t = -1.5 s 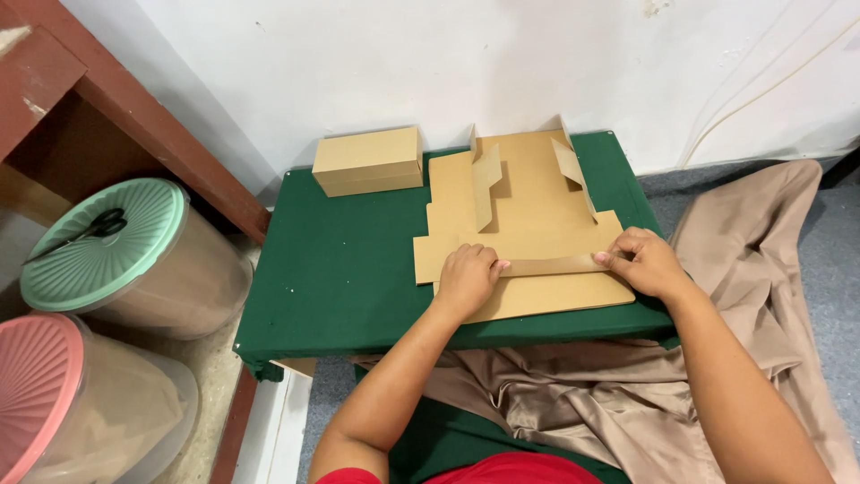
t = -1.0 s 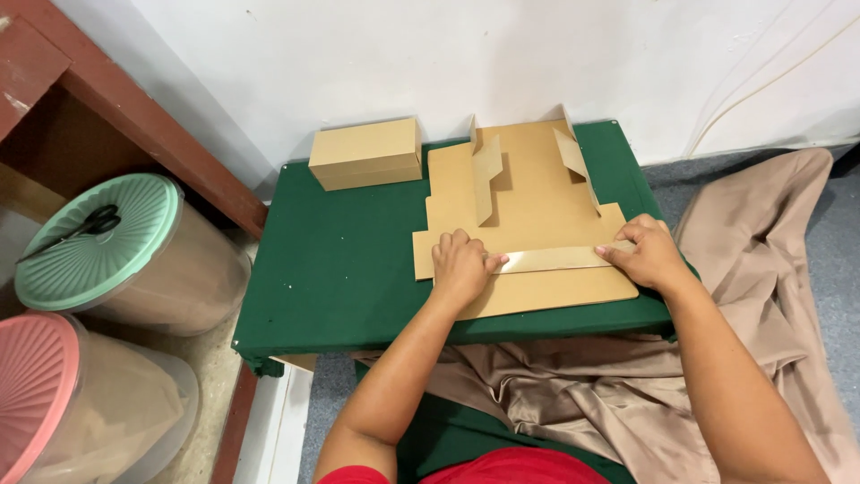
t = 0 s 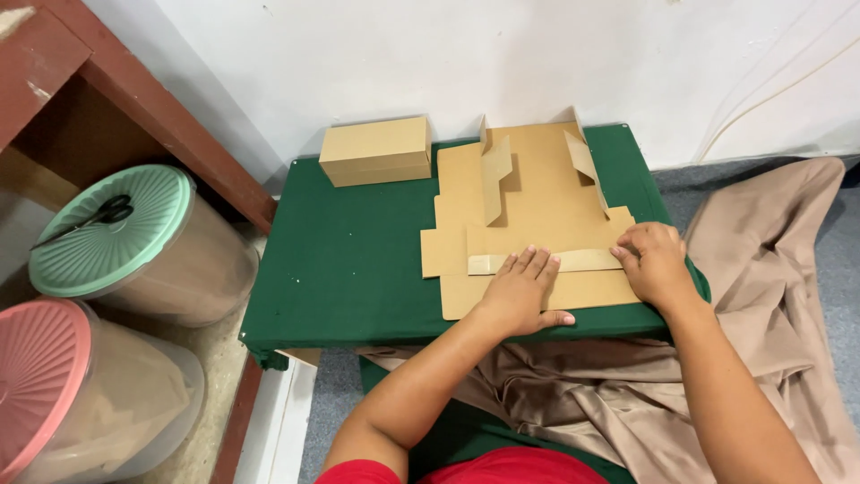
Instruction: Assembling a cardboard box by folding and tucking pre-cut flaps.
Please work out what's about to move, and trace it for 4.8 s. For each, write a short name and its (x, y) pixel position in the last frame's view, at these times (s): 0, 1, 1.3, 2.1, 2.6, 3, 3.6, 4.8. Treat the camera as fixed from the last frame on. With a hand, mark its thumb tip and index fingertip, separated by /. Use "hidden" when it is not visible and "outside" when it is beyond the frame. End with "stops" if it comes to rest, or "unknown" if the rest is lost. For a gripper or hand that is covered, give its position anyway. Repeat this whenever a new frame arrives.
left hand: (573, 321)/(555, 261) (581, 316)/(558, 260) (560, 310)/(527, 263) (517, 307)/(500, 266) (488, 304)/(476, 249) (488, 299)/(489, 262) (490, 297)/(497, 273) (524, 303)/(524, 271)
right hand: (614, 252)/(619, 247) (612, 276)/(612, 270) (606, 278)/(617, 271) (511, 296)/(530, 277) (492, 300)/(498, 280) (490, 298)/(491, 280) (560, 289)/(559, 279) (605, 279)/(616, 260)

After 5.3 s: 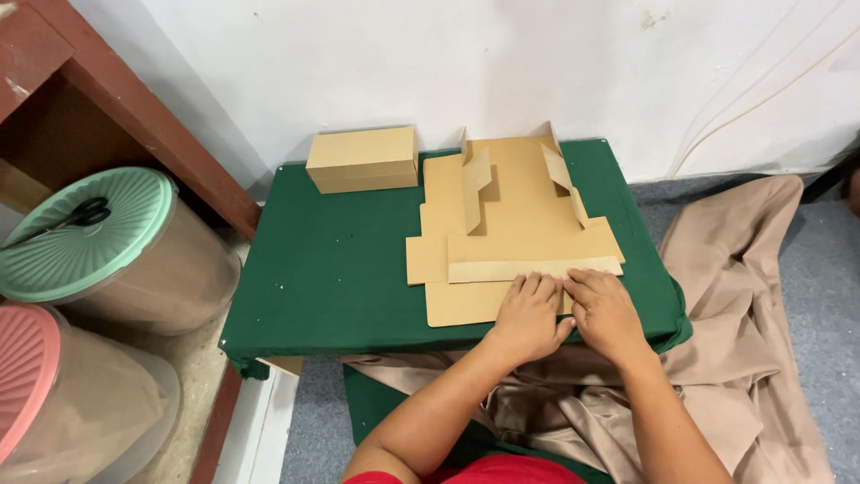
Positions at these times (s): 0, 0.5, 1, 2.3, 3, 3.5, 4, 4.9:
left hand: (574, 325)/(557, 284) (571, 324)/(551, 285) (560, 329)/(527, 287) (515, 319)/(481, 287) (532, 317)/(501, 277) (534, 315)/(513, 272) (528, 309)/(511, 275) (506, 287)/(510, 273)
right hand: (575, 299)/(565, 285) (577, 301)/(567, 285) (573, 300)/(566, 284) (571, 301)/(566, 285) (567, 300)/(560, 279) (534, 293)/(532, 282) (581, 282)/(582, 282) (555, 282)/(555, 262)

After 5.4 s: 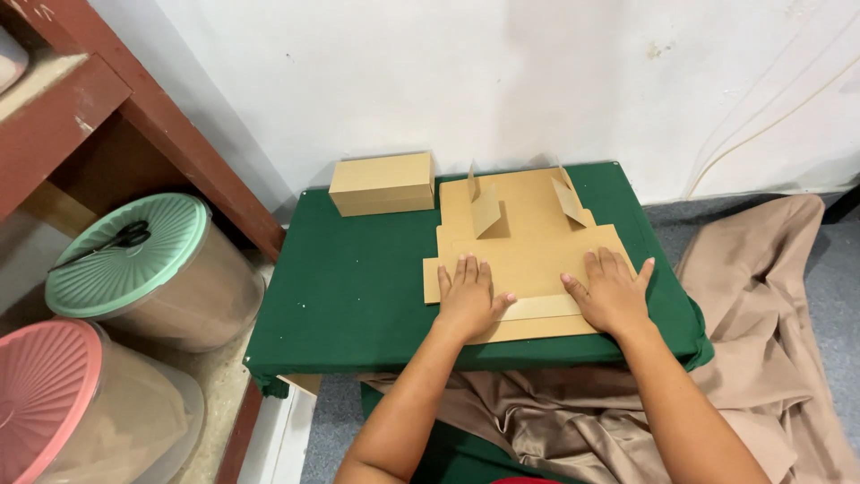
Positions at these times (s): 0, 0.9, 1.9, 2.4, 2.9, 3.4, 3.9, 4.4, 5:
left hand: (512, 294)/(485, 266) (506, 328)/(489, 272) (487, 278)/(485, 272) (474, 266)/(477, 263) (468, 263)/(472, 266) (471, 264)/(450, 288) (495, 285)/(495, 270) (490, 270)/(467, 243) (475, 262)/(473, 259)
right hand: (565, 272)/(587, 256) (584, 312)/(592, 298) (597, 275)/(604, 258) (602, 260)/(610, 243) (608, 261)/(608, 247) (606, 263)/(617, 271) (601, 271)/(595, 254) (599, 267)/(600, 254) (618, 248)/(601, 254)

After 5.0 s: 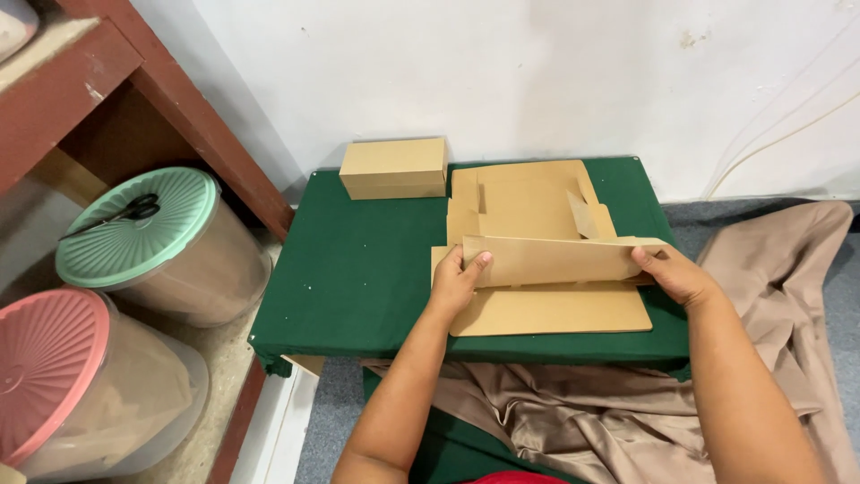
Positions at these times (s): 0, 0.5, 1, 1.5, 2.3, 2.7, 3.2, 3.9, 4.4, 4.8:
left hand: (486, 254)/(484, 251) (488, 252)/(487, 251) (487, 253)/(476, 242) (490, 255)/(482, 225) (533, 292)/(529, 256) (534, 294)/(527, 260) (533, 293)/(525, 263) (525, 304)/(525, 277) stops
right hand: (635, 249)/(616, 253) (634, 234)/(612, 224) (623, 245)/(612, 246) (614, 237)/(614, 239) (612, 241)/(624, 236) (609, 252)/(635, 229) (609, 256)/(606, 239) (582, 269)/(574, 258) (563, 301)/(554, 285) (542, 316)/(540, 294)

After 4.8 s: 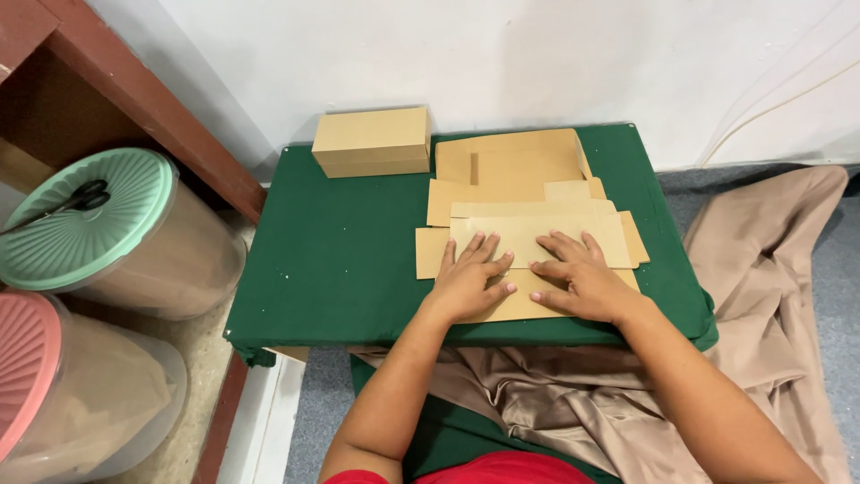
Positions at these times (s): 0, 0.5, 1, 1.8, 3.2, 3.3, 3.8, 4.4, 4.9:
left hand: (515, 287)/(513, 257) (513, 289)/(511, 257) (508, 282)/(509, 252) (506, 283)/(508, 252) (531, 286)/(530, 259) (529, 287)/(529, 260) (522, 291)/(523, 267) (531, 295)/(525, 274) (548, 263)/(538, 265)
right hand: (533, 299)/(530, 275) (506, 309)/(510, 276) (525, 277)/(530, 273) (544, 276)/(549, 270) (534, 283)/(535, 272) (532, 282)/(537, 276) (570, 271)/(570, 271) (547, 285)/(574, 278) (566, 274)/(565, 279)

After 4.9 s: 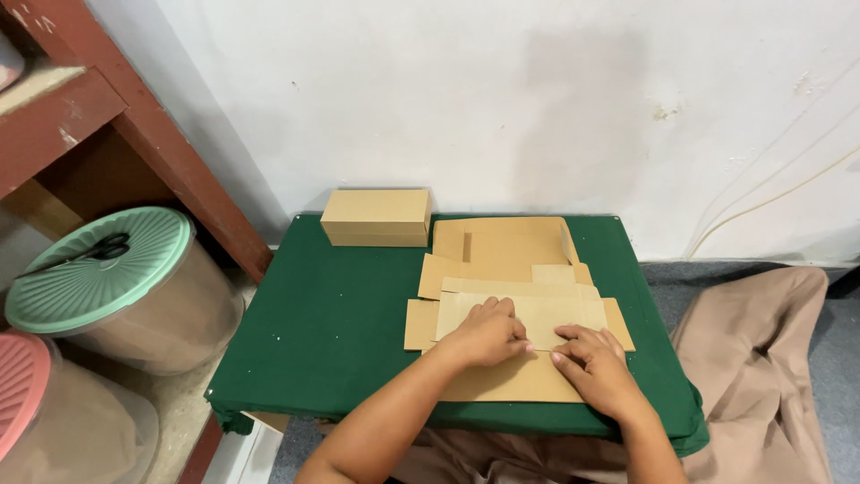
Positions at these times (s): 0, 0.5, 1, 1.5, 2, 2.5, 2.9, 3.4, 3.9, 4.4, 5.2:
left hand: (535, 345)/(527, 346) (530, 348)/(522, 336) (526, 348)/(521, 333) (526, 348)/(521, 333) (522, 344)/(520, 334) (520, 341)/(519, 333) (520, 339)/(518, 332) (516, 336)/(520, 333) (491, 323)/(488, 314) (486, 322)/(486, 312) (479, 339)/(473, 309)
right hand: (555, 357)/(553, 363) (556, 353)/(562, 335) (546, 354)/(554, 315) (552, 348)/(555, 315) (545, 349)/(551, 318) (534, 347)/(540, 320) (566, 350)/(568, 317) (603, 357)/(585, 323) (589, 354)/(584, 336) (498, 353)/(515, 318) (496, 352)/(512, 315)

